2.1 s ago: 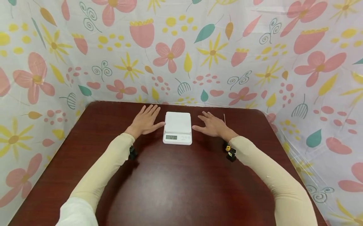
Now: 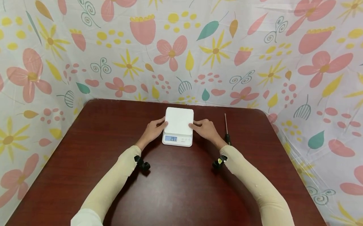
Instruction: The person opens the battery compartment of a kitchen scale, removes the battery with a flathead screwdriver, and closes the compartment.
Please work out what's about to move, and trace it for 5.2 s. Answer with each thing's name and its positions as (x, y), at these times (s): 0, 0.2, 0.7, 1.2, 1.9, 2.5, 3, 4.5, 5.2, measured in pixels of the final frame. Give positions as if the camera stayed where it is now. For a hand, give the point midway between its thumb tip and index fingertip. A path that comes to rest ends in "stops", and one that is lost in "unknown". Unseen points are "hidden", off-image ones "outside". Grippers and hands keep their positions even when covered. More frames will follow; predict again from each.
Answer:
white digital kitchen scale: (178, 127) (178, 127) (179, 126) (182, 122) (182, 118) (181, 123) (181, 125) (179, 130) (179, 130)
left hand: (173, 119) (173, 120) (172, 118) (174, 118) (172, 121) (172, 124) (171, 121) (170, 126) (168, 120)
right hand: (197, 123) (197, 123) (198, 123) (200, 122) (201, 124) (201, 125) (200, 126) (201, 131) (203, 135)

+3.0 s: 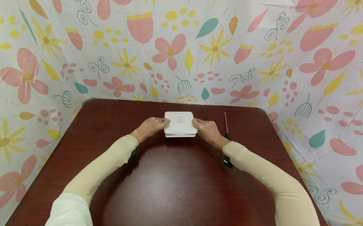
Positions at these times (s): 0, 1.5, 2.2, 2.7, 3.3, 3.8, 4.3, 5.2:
small white battery cover: hidden (172, 128) (171, 128) (172, 128) (172, 128) (171, 129) (172, 129) (178, 132)
left hand: (171, 121) (169, 126) (168, 120) (175, 111) (176, 114) (170, 114) (165, 123) (166, 134)
right hand: (199, 125) (200, 130) (203, 134) (200, 140) (198, 143) (200, 139) (204, 125) (199, 116)

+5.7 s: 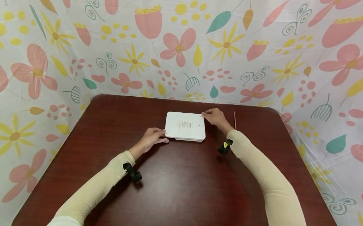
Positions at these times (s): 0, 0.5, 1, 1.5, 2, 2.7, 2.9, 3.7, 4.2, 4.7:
small white battery cover: (185, 132) (185, 132) (185, 132) (184, 131) (184, 132) (185, 128) (185, 125) (221, 119) (242, 125) (243, 128)
left hand: (172, 133) (172, 123) (175, 125) stops
right hand: (208, 114) (204, 114) (195, 126) (194, 130) (195, 132) (192, 127) (192, 126) (231, 116) (251, 122) (253, 126)

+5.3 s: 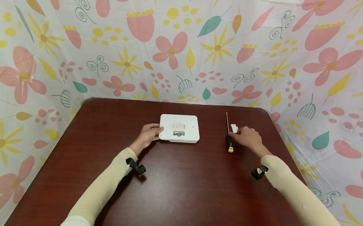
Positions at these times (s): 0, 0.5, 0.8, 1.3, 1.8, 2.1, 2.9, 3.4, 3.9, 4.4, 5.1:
black and yellow screwdriver: (229, 134) (229, 134) (228, 133) (229, 127) (224, 123) (217, 123) (211, 119) (208, 119) (205, 118) (197, 118) (197, 118)
right hand: (239, 135) (235, 141) (237, 141) (241, 131) (234, 125) (228, 124) (221, 120) (218, 121) (218, 120) (207, 116) (207, 116)

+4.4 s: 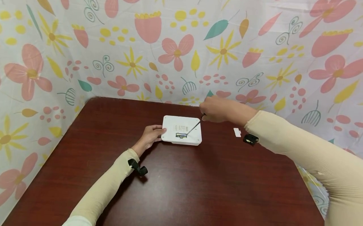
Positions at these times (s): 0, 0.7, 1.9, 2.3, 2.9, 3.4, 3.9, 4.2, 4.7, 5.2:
black and yellow screwdriver: (201, 121) (201, 121) (212, 119) (215, 121) (221, 127) (221, 133) (220, 135) (221, 135) (225, 127) (218, 122)
right hand: (211, 119) (211, 119) (222, 121) (223, 123) (228, 127) (230, 135) (228, 137) (229, 137) (234, 128) (225, 123)

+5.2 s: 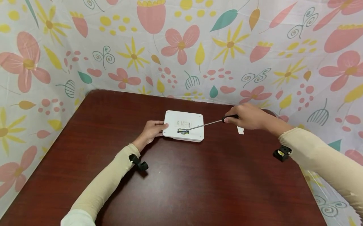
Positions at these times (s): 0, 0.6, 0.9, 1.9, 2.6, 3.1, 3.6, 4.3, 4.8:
black and yellow screwdriver: (222, 120) (220, 121) (216, 119) (214, 117) (213, 121) (215, 119) (222, 121) (226, 128) (225, 130)
right hand: (230, 121) (228, 122) (228, 121) (226, 119) (223, 123) (227, 122) (228, 123) (233, 129) (232, 132)

